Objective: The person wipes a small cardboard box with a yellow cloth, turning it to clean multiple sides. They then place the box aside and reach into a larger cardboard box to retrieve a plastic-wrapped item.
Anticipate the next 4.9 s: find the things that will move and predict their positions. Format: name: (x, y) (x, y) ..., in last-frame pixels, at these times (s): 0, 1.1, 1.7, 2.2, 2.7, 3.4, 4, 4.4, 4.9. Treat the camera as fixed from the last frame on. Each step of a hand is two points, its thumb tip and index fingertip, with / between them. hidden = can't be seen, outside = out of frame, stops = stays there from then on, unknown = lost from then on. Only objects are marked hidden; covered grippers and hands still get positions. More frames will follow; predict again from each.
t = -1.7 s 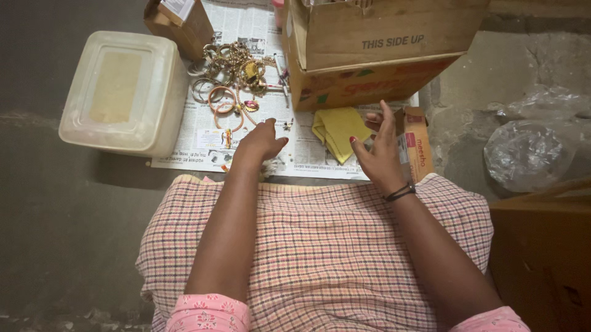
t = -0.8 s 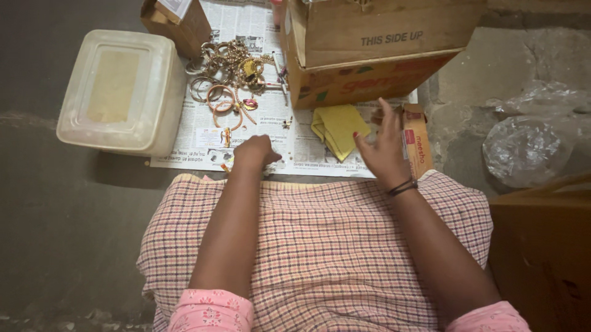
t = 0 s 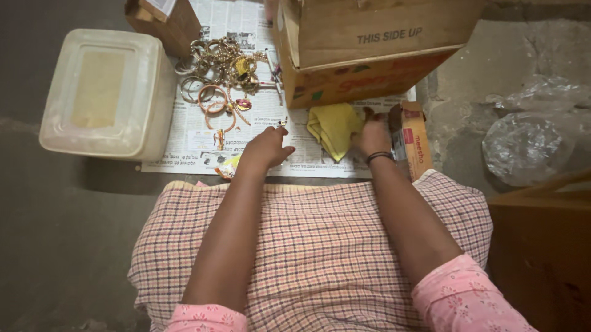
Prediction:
yellow cloth: (334, 128) (205, 99) (221, 142) stops
small cardboard box with red-lidded container inside: (413, 140) (408, 127) (374, 132) (348, 119) (335, 124) (332, 124) (334, 127) (334, 132) (338, 124)
left hand: (293, 150)/(284, 133) (200, 104)/(189, 87) (268, 128)/(254, 112) (328, 135)/(321, 109) (316, 138)/(312, 107) (316, 143)/(315, 104) (318, 149)/(315, 112) (318, 149)/(315, 113) (345, 144)/(326, 103)
right hand: (354, 136)/(364, 124) (399, 151)/(425, 124) (384, 153)/(379, 109) (363, 143)/(363, 96) (356, 145)/(352, 102) (351, 144)/(350, 101) (358, 145)/(358, 111) (349, 155)/(353, 113) (366, 135)/(365, 93)

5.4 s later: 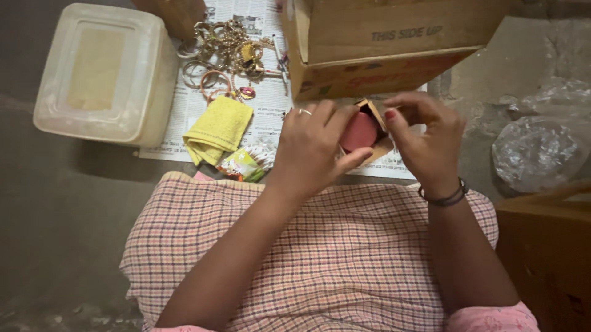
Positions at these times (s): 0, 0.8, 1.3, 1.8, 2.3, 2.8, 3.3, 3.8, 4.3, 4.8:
small cardboard box with red-lidded container inside: (365, 132) (365, 142) (376, 139) (376, 143) (377, 145) (398, 143) (390, 154) (388, 166) (383, 160) (363, 142)
left hand: (369, 154)/(351, 109) (371, 162)/(351, 127) (380, 164)/(370, 138) (376, 164)/(368, 147) (383, 166)/(370, 134) (390, 176)/(369, 130) (369, 177)/(358, 135) (360, 179)/(356, 148) (350, 165)/(346, 136) (362, 167)/(349, 137)
right hand: (386, 112)/(389, 99) (388, 121)/(390, 127) (390, 127)/(393, 138) (389, 133)/(394, 144) (394, 130)/(397, 140) (441, 126)/(436, 137) (436, 136)/(431, 142) (433, 135)/(426, 144) (429, 134)/(424, 143) (383, 136)/(386, 149)

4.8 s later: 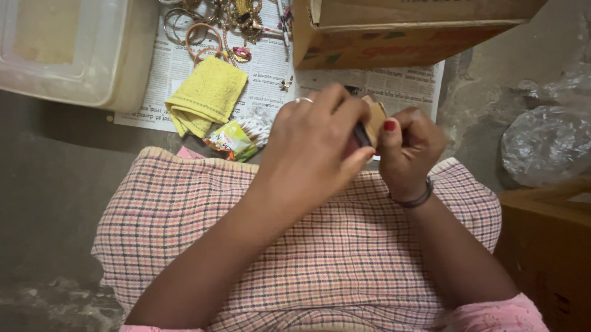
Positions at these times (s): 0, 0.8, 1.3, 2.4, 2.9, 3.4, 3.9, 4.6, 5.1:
small cardboard box with red-lidded container inside: (368, 125) (369, 126) (368, 115) (321, 108) (321, 80) (319, 80) (320, 74) (313, 71) (312, 72)
left hand: (366, 155)/(356, 119) (370, 141)/(355, 109) (339, 141)/(357, 83) (295, 132)/(302, 83) (273, 77)/(250, 16) (275, 69)/(263, 50) (294, 72)/(252, 20) (318, 91)/(264, 17) (318, 91)/(265, 19)
right hand: (392, 120)/(391, 133) (393, 116)/(393, 129) (406, 106)/(401, 117) (310, 139)/(339, 78) (325, 123)/(363, 64) (323, 122)/(366, 64) (322, 120)/(366, 65) (326, 121)/(359, 69) (324, 121)/(358, 69)

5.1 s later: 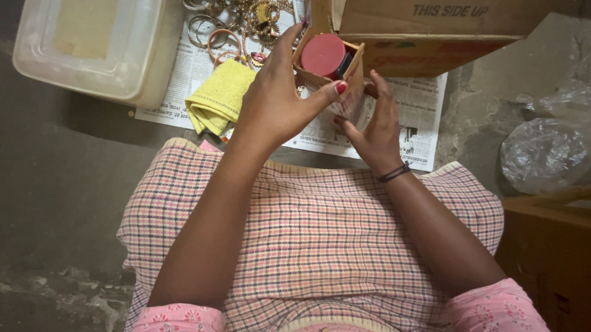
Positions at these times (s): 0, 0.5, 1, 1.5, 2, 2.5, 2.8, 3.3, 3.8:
left hand: (341, 88)/(295, 21) (339, 91)/(295, 23) (349, 86)/(288, 18) (330, 78)/(291, 24) (330, 80)/(292, 26) (329, 79)/(291, 29) (328, 77)/(290, 26) stops

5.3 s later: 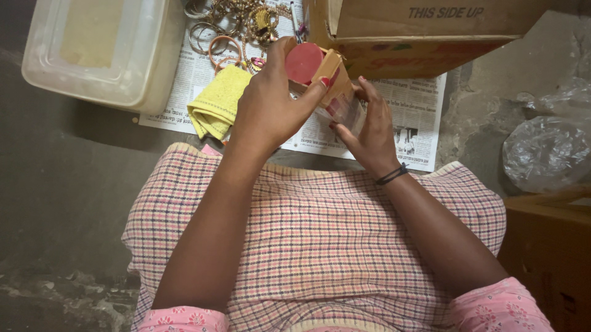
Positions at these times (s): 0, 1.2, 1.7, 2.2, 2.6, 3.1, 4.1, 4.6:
yellow cloth: (217, 101) (217, 101) (235, 93) (237, 93) (238, 94) (237, 95) (302, 151) (302, 151)
left hand: (323, 83)/(288, 39) (322, 88)/(286, 41) (237, 88)/(210, 78) (236, 110)/(209, 97) (236, 112)/(202, 94) (228, 112)/(217, 104) (312, 79)/(273, 41) (306, 84)/(270, 59)
right hand: (333, 128)/(363, 78) (332, 128)/(362, 79) (336, 126)/(362, 82) (336, 125)/(364, 78) (336, 125)/(364, 78) (336, 124)/(364, 77) (340, 124)/(358, 91) (305, 154)/(315, 117)

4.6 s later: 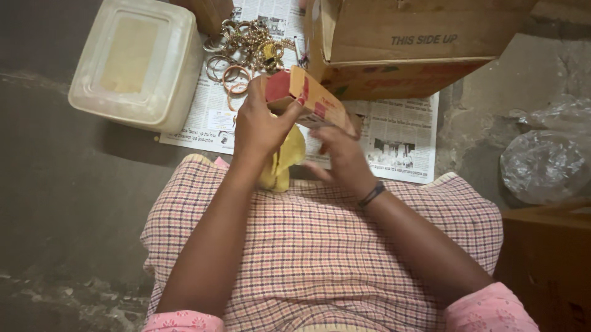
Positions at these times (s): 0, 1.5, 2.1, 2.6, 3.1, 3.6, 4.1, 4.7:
yellow cloth: (284, 159) (294, 149) (328, 148) (383, 118) (385, 118) (384, 118) (384, 120) (383, 123)
small cardboard box with red-lidded container inside: (310, 100) (309, 100) (300, 98) (298, 100) (297, 101) (296, 103) (301, 107) (308, 109)
left hand: (302, 103)/(271, 82) (295, 103)/(266, 77) (285, 102)/(259, 67) (274, 97)/(251, 68) (276, 95)/(244, 69) (271, 96)/(250, 74) (279, 108)/(271, 71) (288, 118)/(281, 72)
right hand: (305, 166)/(313, 133) (335, 140)/(314, 128) (341, 148)/(340, 142) (410, 131)/(413, 123) (416, 132)/(416, 122) (415, 130)/(415, 119) (412, 131)/(413, 119) (408, 132)/(408, 120)

